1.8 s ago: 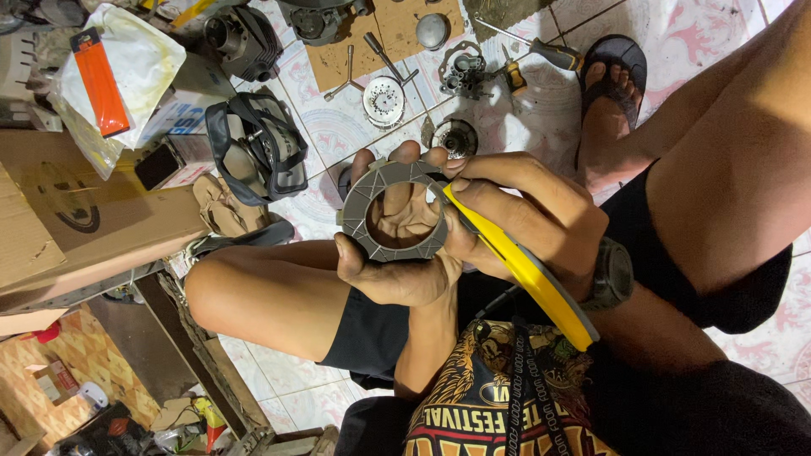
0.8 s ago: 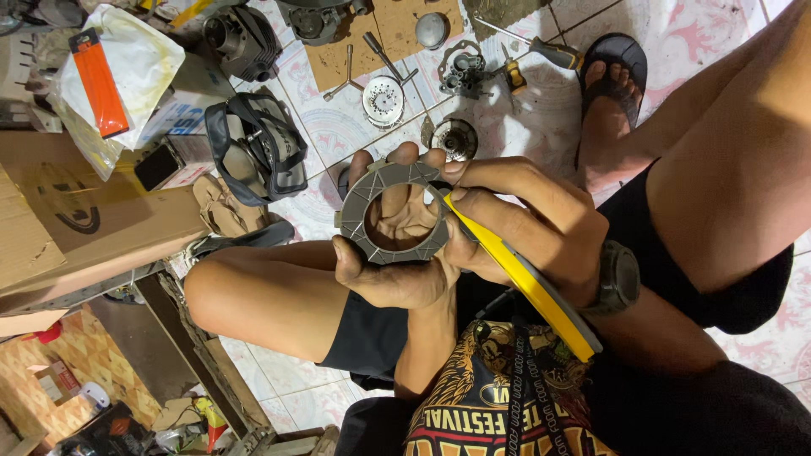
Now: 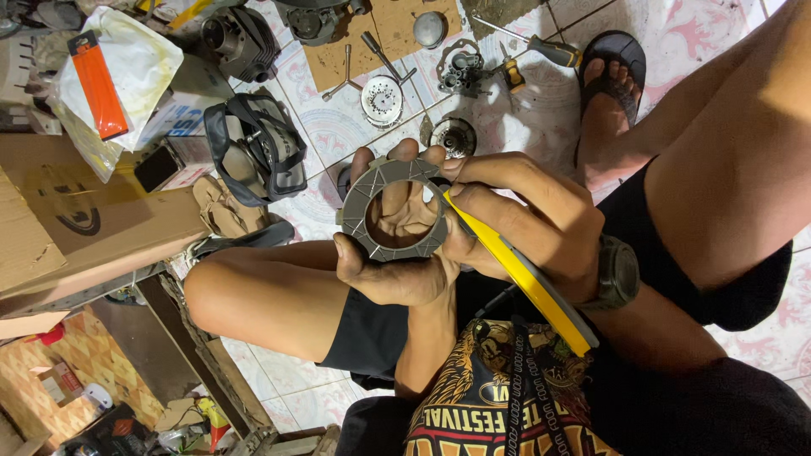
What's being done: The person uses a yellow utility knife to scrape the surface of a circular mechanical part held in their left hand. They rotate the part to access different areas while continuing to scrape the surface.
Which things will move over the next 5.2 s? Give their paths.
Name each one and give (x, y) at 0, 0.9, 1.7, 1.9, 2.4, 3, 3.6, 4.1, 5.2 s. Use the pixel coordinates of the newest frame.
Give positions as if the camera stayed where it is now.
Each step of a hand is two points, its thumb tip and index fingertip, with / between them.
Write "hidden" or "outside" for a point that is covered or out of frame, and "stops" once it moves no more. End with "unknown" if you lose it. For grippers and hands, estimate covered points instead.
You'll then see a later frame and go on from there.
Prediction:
yellow utility knife: (518, 267) (519, 266) (524, 266) (526, 260) (534, 266) (534, 265) (532, 258) (534, 258) (515, 304)
left hand: (343, 244)/(364, 159) (341, 248)/(361, 162) (341, 248)/(361, 162) (344, 249)/(366, 163) (343, 250)/(365, 163) (341, 250)/(362, 163) (345, 252)/(366, 163) (345, 252)/(367, 162) (331, 228)/(367, 145)
right hand: (443, 225)/(445, 193) (447, 228)/(450, 198) (446, 237)/(452, 200) (449, 225)/(453, 191) (448, 239)/(454, 199) (449, 232)/(453, 197) (450, 228)/(456, 192) (451, 228)/(457, 192) (475, 229)/(462, 223)

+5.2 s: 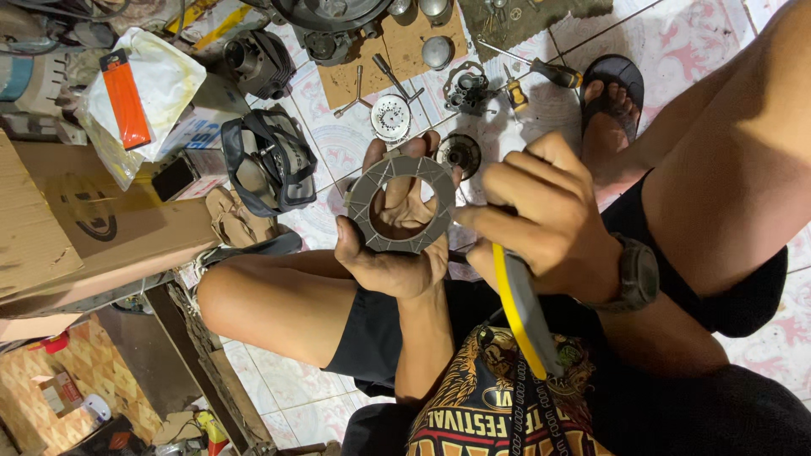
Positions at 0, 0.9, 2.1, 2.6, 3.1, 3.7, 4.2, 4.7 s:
grey grooved clutch plate ring: (402, 205) (412, 207) (417, 205) stops
yellow utility knife: (517, 298) (580, 172) (550, 187) (553, 185) (602, 168) (578, 172) (564, 184) (560, 189)
left hand: (345, 228)/(380, 153) (341, 212)/(414, 150) (355, 201)/(424, 154) stops
right hand: (479, 227)/(467, 223) (475, 192)/(487, 166) (465, 203)/(484, 187) (464, 200)/(485, 186) (492, 171)/(503, 157) (476, 190)/(493, 163) (470, 196)/(490, 164) (475, 202)/(491, 169)

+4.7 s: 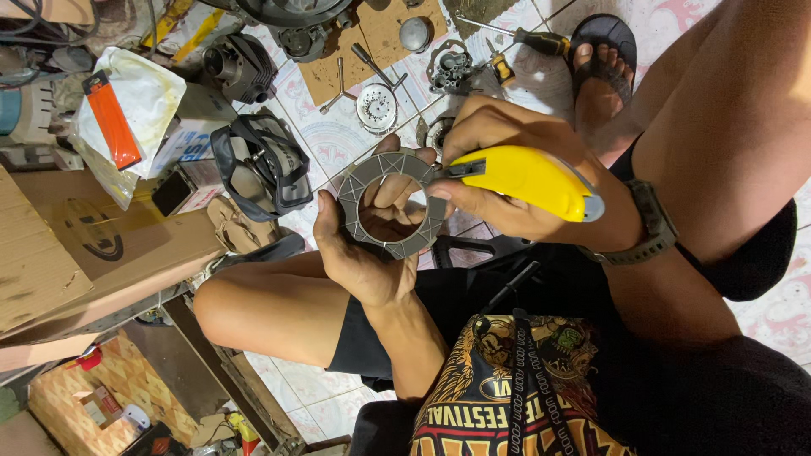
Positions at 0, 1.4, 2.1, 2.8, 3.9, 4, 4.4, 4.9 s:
yellow utility knife: (522, 176) (517, 168) (590, 156) (540, 182) (516, 184) (513, 187) (505, 197) (506, 203)
left hand: (324, 205)/(391, 151) (326, 203)/(395, 148) (318, 205)/(385, 150) (308, 213)/(383, 148) (326, 188)/(402, 149) (323, 188)/(399, 150) (319, 191)/(391, 152) (317, 192)/(394, 152)
right hand: (435, 199)/(449, 161) (428, 194)/(456, 171) (491, 116)/(520, 80) (471, 147)/(457, 104) (444, 208)/(451, 192) (445, 216)/(455, 201) (440, 221)/(445, 198) (437, 217)/(441, 191)

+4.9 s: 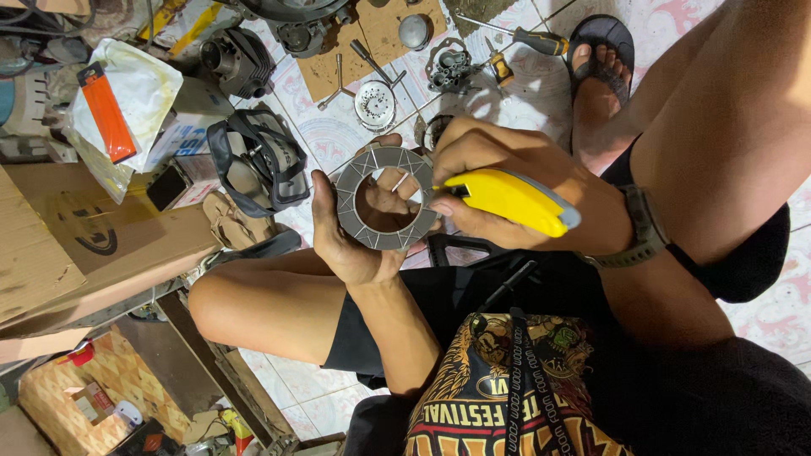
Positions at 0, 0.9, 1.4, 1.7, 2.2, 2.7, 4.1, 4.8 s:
grey grooved clutch plate ring: (388, 199) (387, 197) (384, 196) (387, 196) (387, 195) (372, 198) (359, 202) (361, 186)
yellow utility knife: (506, 198) (503, 203) (507, 203) (506, 205) (506, 198) (559, 182) (500, 206) (505, 196)
left hand: (315, 185)/(393, 146) (314, 183)/(391, 147) (311, 185)/(388, 144) (312, 186)/(391, 144) (314, 183)/(393, 144) (292, 198)/(367, 149) (290, 234)/(341, 149) (296, 221)/(327, 138)
right hand: (436, 210)/(440, 184) (437, 215)/(443, 192) (441, 212)/(440, 184) (439, 208)/(443, 187) (436, 205)/(439, 177) (467, 186)/(459, 153) (417, 209)/(422, 172) (462, 183)/(453, 111)

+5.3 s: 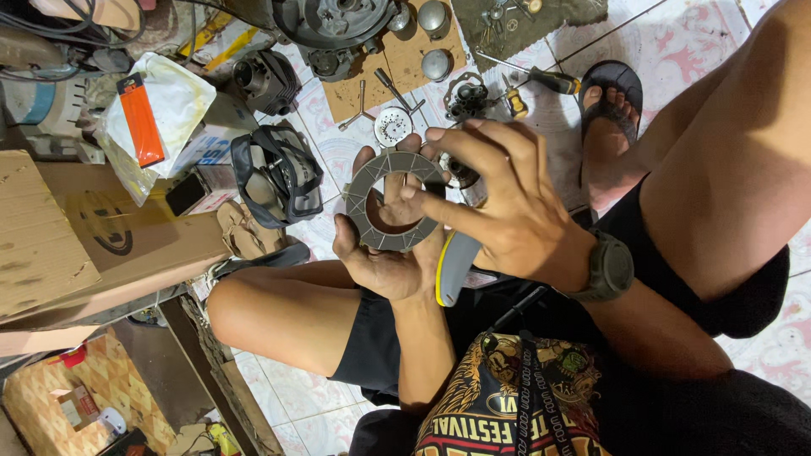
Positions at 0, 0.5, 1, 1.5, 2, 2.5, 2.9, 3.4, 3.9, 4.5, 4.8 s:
grey grooved clutch plate ring: (395, 201) (394, 204) (377, 189) (333, 146) (304, 126) (284, 123) (276, 117) (280, 119) (284, 119) (280, 119) (265, 119)
yellow utility knife: (456, 253) (459, 241) (460, 221) (516, 76) (478, 85) (461, 101) (446, 100) (443, 108) (438, 111) (433, 125) (435, 115)
left hand: (339, 226)/(368, 159) (336, 229)/(365, 166) (315, 205)/(353, 145) (269, 153)/(326, 85) (231, 134)/(299, 61) (207, 135)/(281, 47) (200, 132)/(271, 38) (202, 131)/(280, 40) (203, 133)/(281, 42) (200, 138)/(272, 43) (182, 149)/(237, 54)
right hand: (422, 238)/(414, 202) (422, 249)/(417, 165) (492, 193)/(400, 164) (436, 63)/(425, 45) (398, 113)/(400, 59) (372, 128)/(364, 104) (354, 129)/(355, 103) (356, 125)/(356, 111) (355, 127)/(350, 110) (358, 131)/(343, 101) (356, 129)/(341, 96)

